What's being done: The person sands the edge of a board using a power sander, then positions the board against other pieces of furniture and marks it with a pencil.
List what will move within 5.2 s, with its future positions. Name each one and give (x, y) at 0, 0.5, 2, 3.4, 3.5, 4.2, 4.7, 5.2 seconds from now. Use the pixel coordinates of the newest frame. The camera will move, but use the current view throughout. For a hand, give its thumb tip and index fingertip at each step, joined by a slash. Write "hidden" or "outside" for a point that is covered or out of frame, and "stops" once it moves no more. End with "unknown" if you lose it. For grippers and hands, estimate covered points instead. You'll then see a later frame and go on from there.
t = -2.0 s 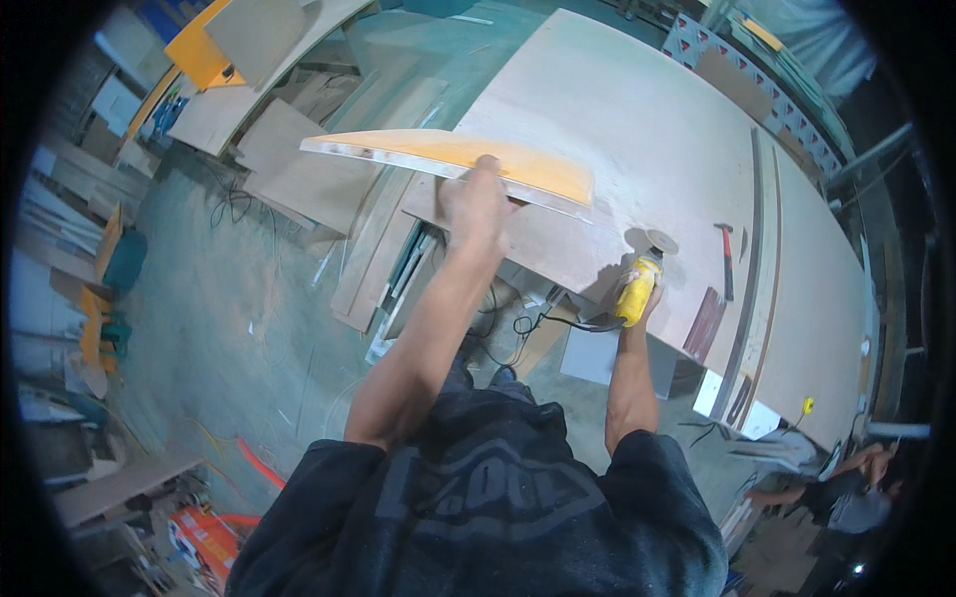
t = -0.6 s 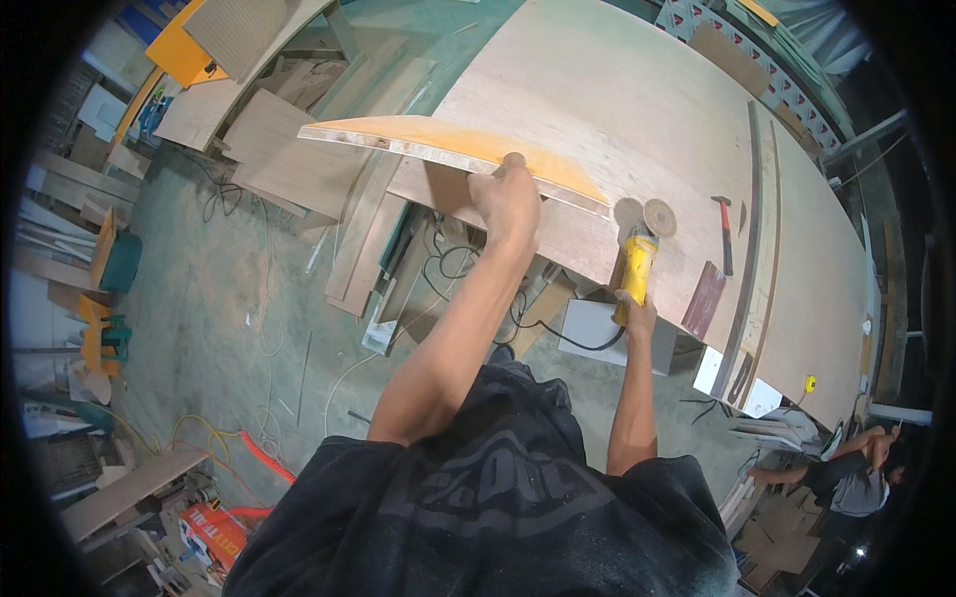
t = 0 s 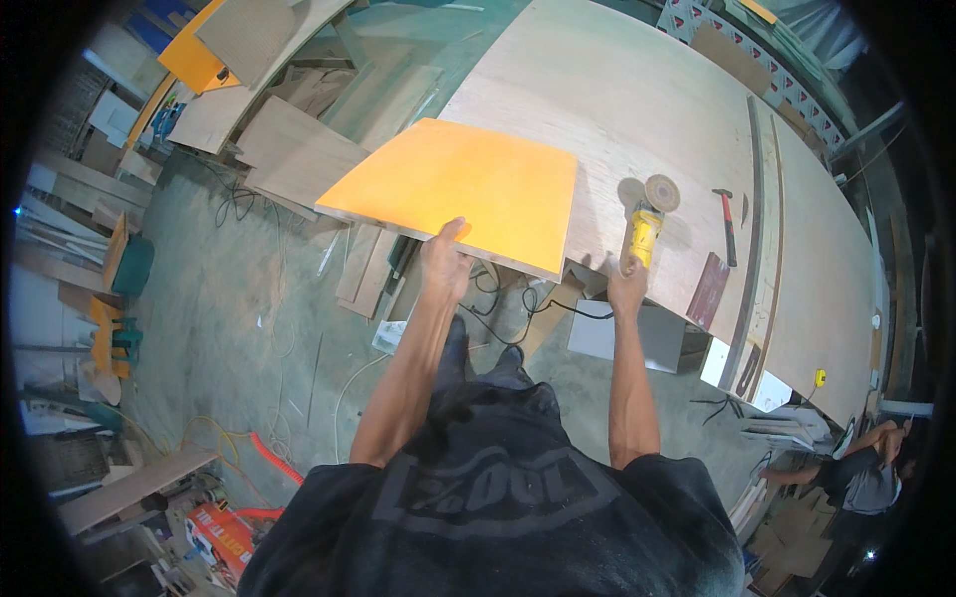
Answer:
orange laminated board: (466, 187) (369, 256) (141, 287) (182, 37) (190, 33) (215, 24) stops
left hand: (454, 222)/(457, 211) (318, 335)/(331, 311) (147, 276)/(156, 278) (171, 25)/(173, 21) (181, 18)/(180, 13) (205, 14)/(203, 12) stops
right hand: (612, 257)/(633, 254) (504, 191)/(522, 171) (154, 280)/(154, 275) (181, 15)/(188, 8) (192, 11)/(200, 6) (227, 3)/outside outside (225, 2)/outside

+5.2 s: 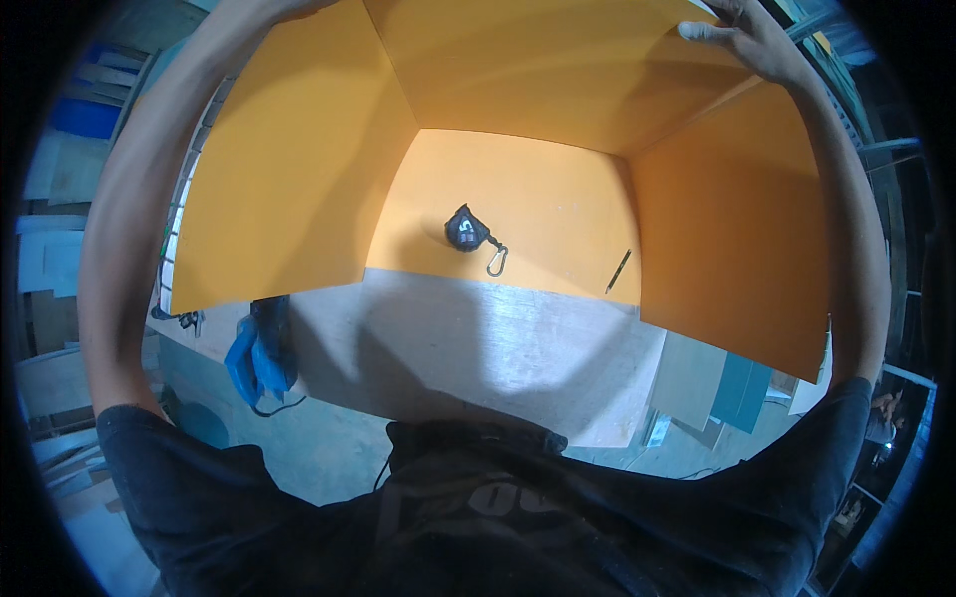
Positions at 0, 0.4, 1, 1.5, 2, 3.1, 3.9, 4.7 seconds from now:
orange laminated board: (538, 63) (547, 59) (533, 56) (549, 65) (553, 65) (559, 69) (543, 72) (564, 70)
right hand: (685, 35)/(686, 17) (682, 37)/(697, 28) (680, 35)/(684, 15) (719, 55)/(720, 25) (716, 54)/(725, 31) (721, 56)/(733, 37) (725, 57)/(733, 16) (720, 53)/(742, 39)

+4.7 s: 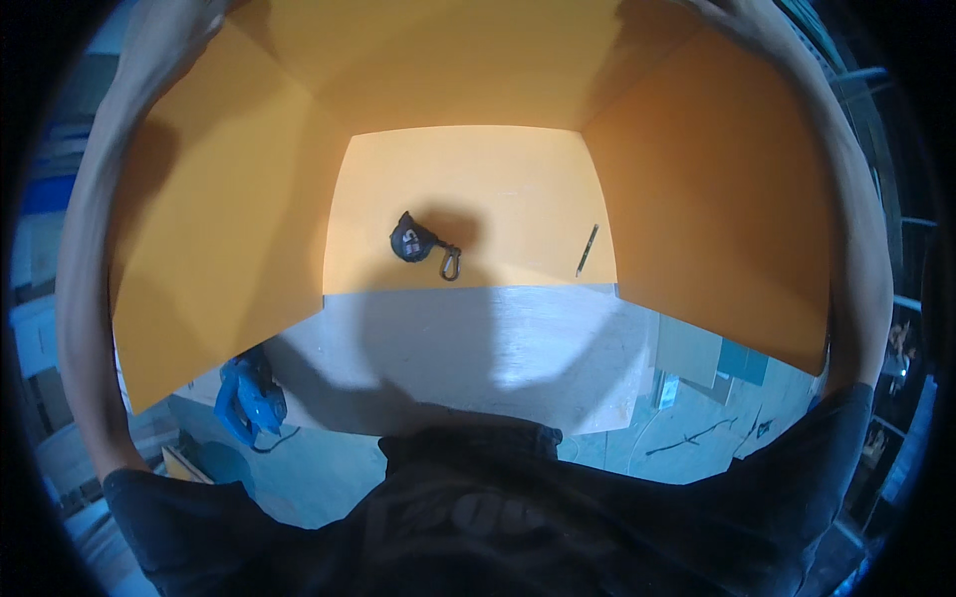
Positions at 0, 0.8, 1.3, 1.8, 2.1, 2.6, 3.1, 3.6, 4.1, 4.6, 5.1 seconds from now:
orange laminated board: (456, 54) (469, 22) (485, 15) (458, 16) (419, 18) (419, 18) (427, 22) (435, 35) (442, 43) (455, 44) (453, 50)
left hand: outside outside outside outside outside outside outside outside outside (257, 6)/outside outside

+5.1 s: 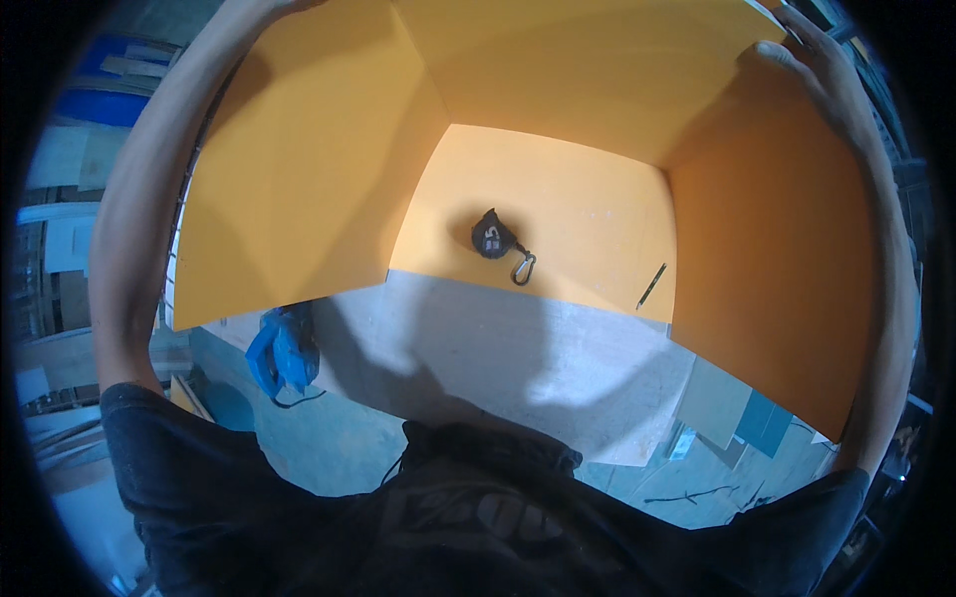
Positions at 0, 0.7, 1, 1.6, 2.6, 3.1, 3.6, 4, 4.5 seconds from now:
orange laminated board: (575, 67) (565, 69) (563, 65) (581, 65) (586, 55) (581, 51) (579, 56) (582, 41) (596, 36)
right hand: (766, 54)/(784, 33) (757, 51)/(762, 10) (757, 50)/(765, 10) (767, 60)/(778, 18) (760, 47)/(774, 23) (753, 47)/(769, 21) (756, 47)/(773, 21) (759, 49)/(777, 28) unknown

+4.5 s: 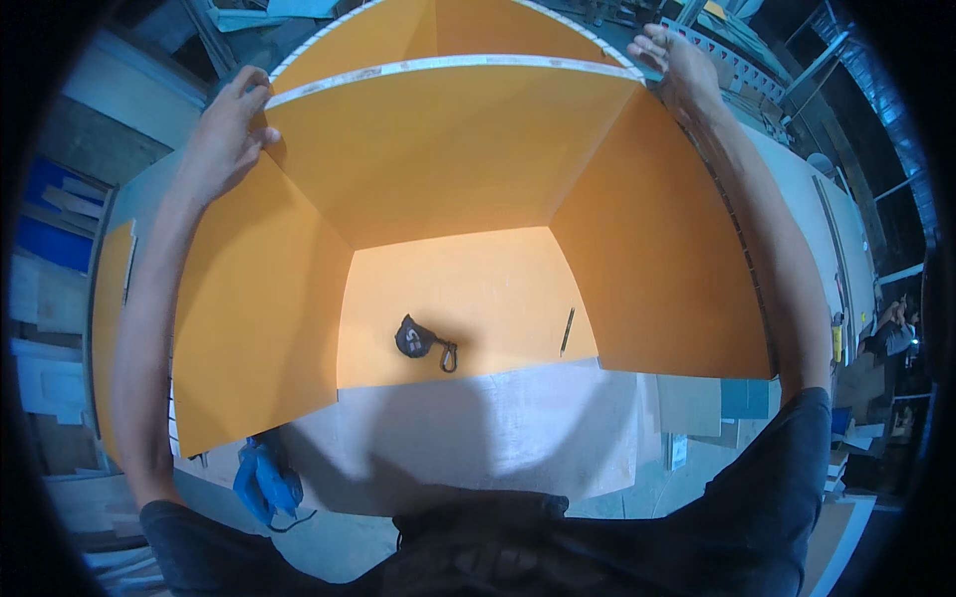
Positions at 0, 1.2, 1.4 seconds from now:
right hand: (683, 38)/(670, 32) (685, 78)/(667, 73) (656, 78)/(642, 67)

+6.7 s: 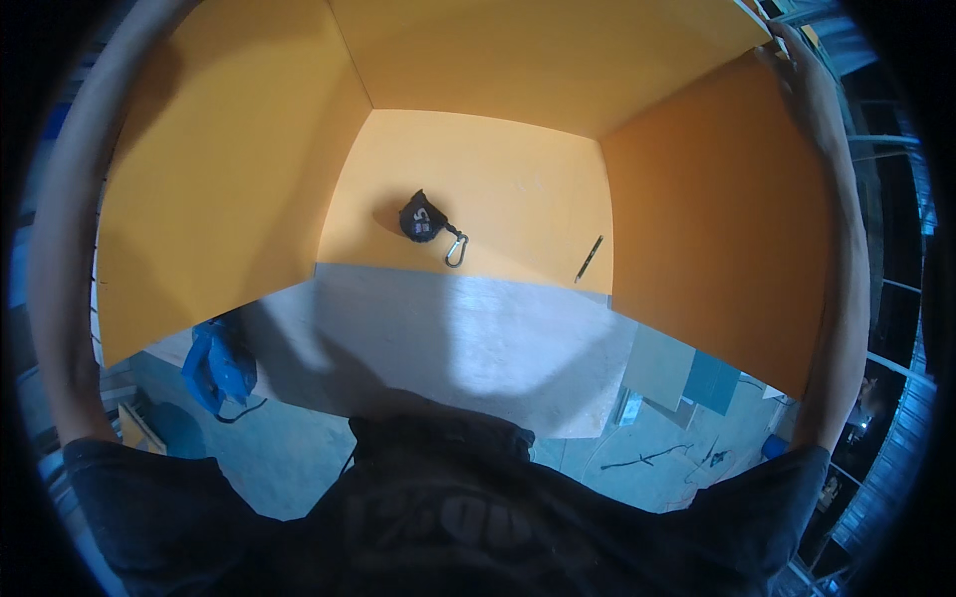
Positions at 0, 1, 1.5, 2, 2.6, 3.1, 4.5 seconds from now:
orange laminated board: (523, 54) (512, 23) (538, 5) (536, 8) (525, 27) (490, 9) (474, 9)
black pencil: (589, 258) (589, 258) (593, 254) (591, 252) (599, 253) (465, 151) (456, 75)
right hand: (764, 49)/(761, 22) (576, 280)/(588, 290) (572, 261)/(585, 276) (575, 260)/(581, 272) (586, 262)/(580, 272) (470, 176)/(475, 174) (481, 83)/(476, 75)

